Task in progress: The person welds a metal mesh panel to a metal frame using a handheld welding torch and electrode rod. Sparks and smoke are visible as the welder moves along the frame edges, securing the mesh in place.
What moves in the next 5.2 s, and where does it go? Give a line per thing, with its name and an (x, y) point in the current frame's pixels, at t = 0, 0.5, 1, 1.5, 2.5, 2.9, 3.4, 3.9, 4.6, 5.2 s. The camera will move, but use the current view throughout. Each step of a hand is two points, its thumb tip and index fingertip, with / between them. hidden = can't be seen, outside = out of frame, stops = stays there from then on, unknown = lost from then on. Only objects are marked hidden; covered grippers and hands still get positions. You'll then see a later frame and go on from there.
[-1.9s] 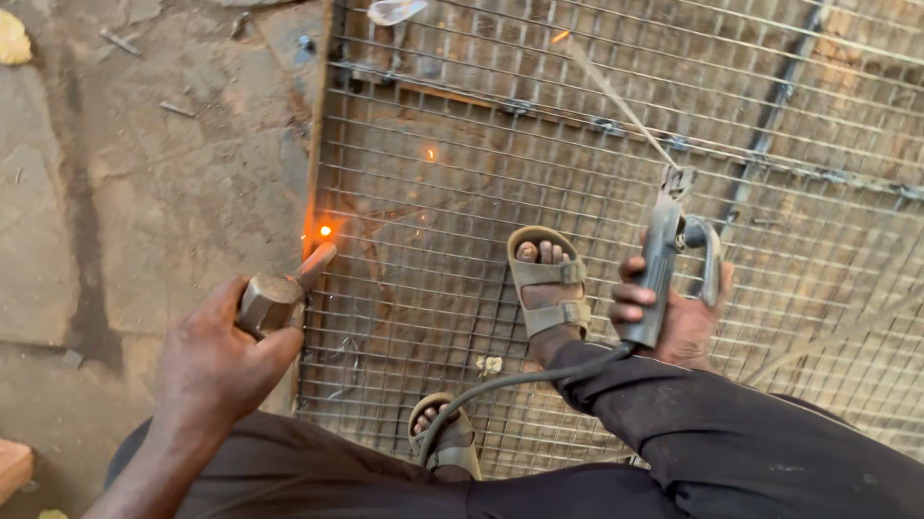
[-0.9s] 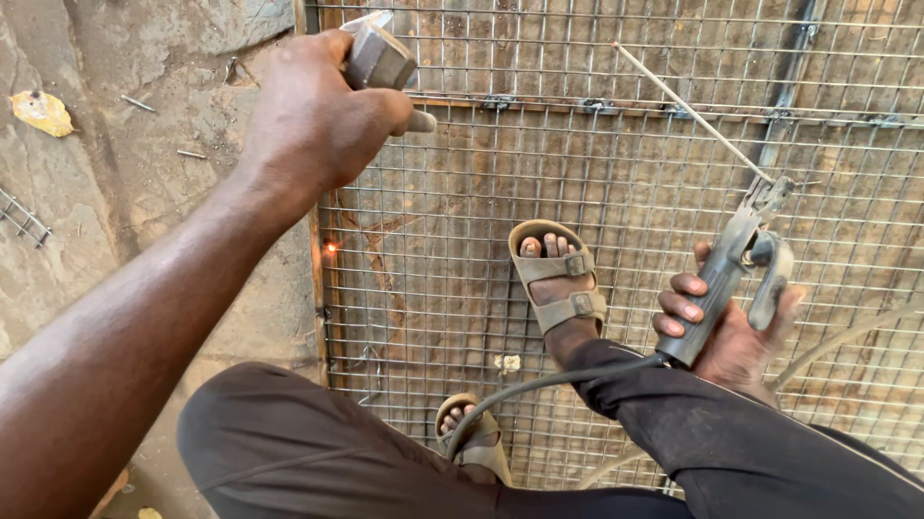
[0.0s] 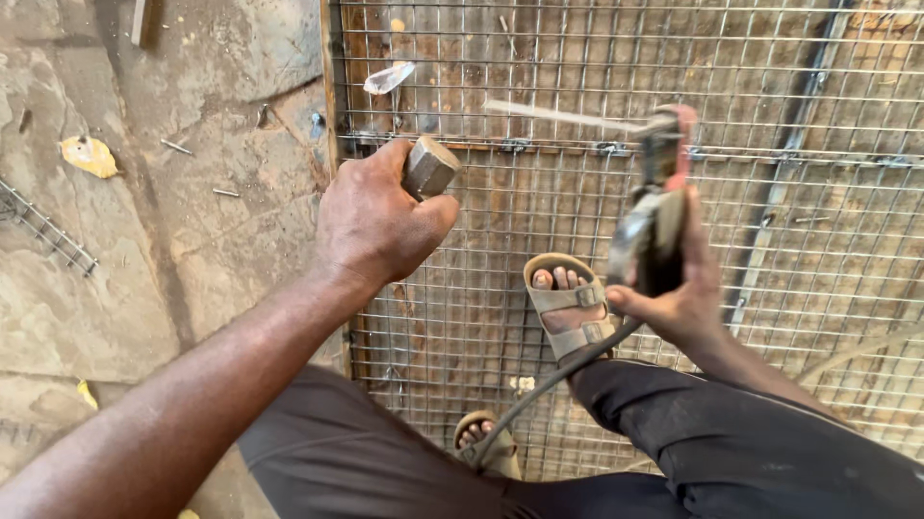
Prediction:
small steel hammer: (427, 169) (440, 156) (442, 238) (417, 245) (350, 123) (358, 143) (366, 154) (365, 136) (368, 144) (377, 131)
welding electrode holder with rod: (657, 209) (641, 228) (666, 236) (669, 230) (580, 188) (548, 223) (544, 207) (548, 195) stops
left hand: (436, 200)/(428, 176) (435, 192)/(423, 178) (447, 274)/(439, 206) (409, 286)/(395, 223) (348, 160)/(333, 150) (360, 174)/(342, 148) (362, 176)/(367, 175) (365, 166)/(349, 143) (379, 170)/(388, 146) (378, 147)/(383, 137)
right hand: (609, 298)/(688, 196) (600, 316)/(675, 212) (625, 318)/(701, 221) (627, 312)/(703, 214) (559, 290)/(604, 167) (549, 317)/(570, 202) (543, 298)/(547, 196) (538, 294)/(569, 178) (533, 282)/(561, 167) (532, 286)/(562, 173)

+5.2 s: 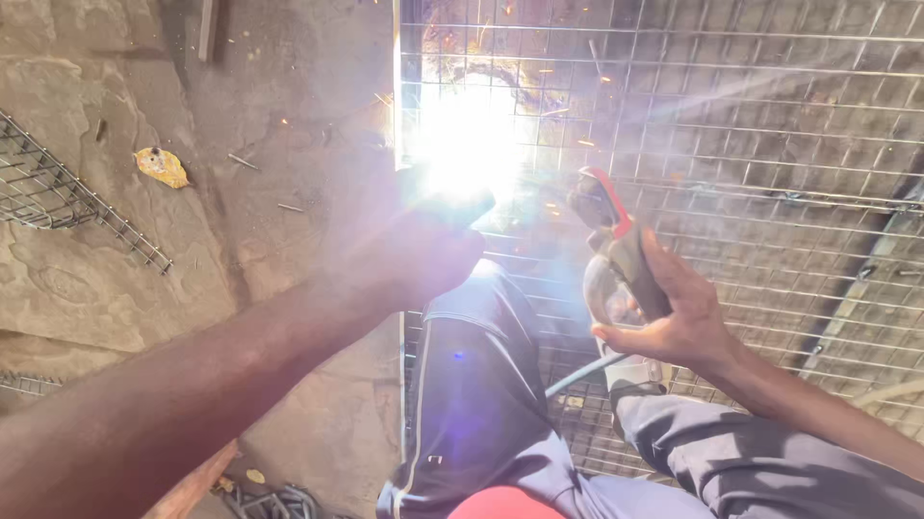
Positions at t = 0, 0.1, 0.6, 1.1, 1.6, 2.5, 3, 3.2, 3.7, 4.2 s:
small steel hammer: (462, 208) (456, 200) (449, 199) (450, 201) (444, 201) (344, 264) (359, 221) (354, 239) (356, 308) (374, 296)
welding electrode holder with rod: (622, 249) (639, 249) (625, 245) (667, 238) (685, 216) (627, 236) (643, 223) (651, 207) (576, 239) (539, 233)
left hand: (464, 229)/(466, 209) (455, 233)/(443, 211) (445, 233)/(427, 202) (446, 240)/(428, 213) (432, 242)/(430, 217) (372, 277)/(350, 286) (372, 254)/(362, 240) (367, 276)/(358, 254) (366, 334)/(358, 309) (380, 322)/(374, 303)
right hand: (600, 338)/(649, 238) (600, 336)/(657, 237) (603, 337)/(650, 235) (618, 325)/(691, 235) (633, 307)/(722, 204) (594, 323)/(662, 210) (606, 307)/(665, 190) (612, 302)/(674, 183) (576, 332)/(602, 211) (553, 326)/(550, 205)

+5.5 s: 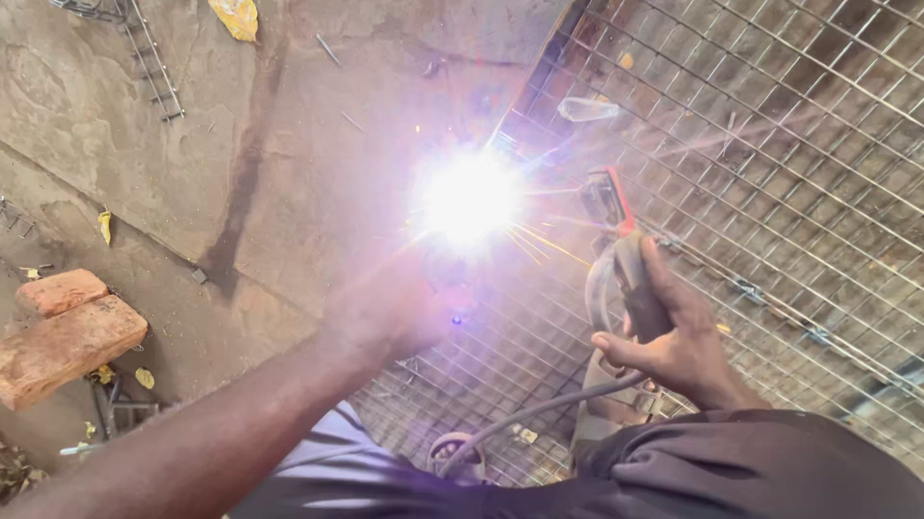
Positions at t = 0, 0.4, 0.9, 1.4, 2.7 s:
small steel hammer: (449, 257) (448, 254) (453, 252) (451, 249) (472, 164)
welding electrode holder with rod: (624, 254) (626, 249) (621, 251) (657, 252) (767, 243)
left hand: (465, 300)/(457, 265) (466, 292)/(458, 258) (462, 288)/(453, 257) (453, 280)/(446, 235) (462, 212)/(460, 187)
right hand: (602, 342)/(648, 236) (604, 341)/(646, 235) (601, 340)/(644, 235) (618, 350)/(681, 246) (697, 331)/(797, 241)

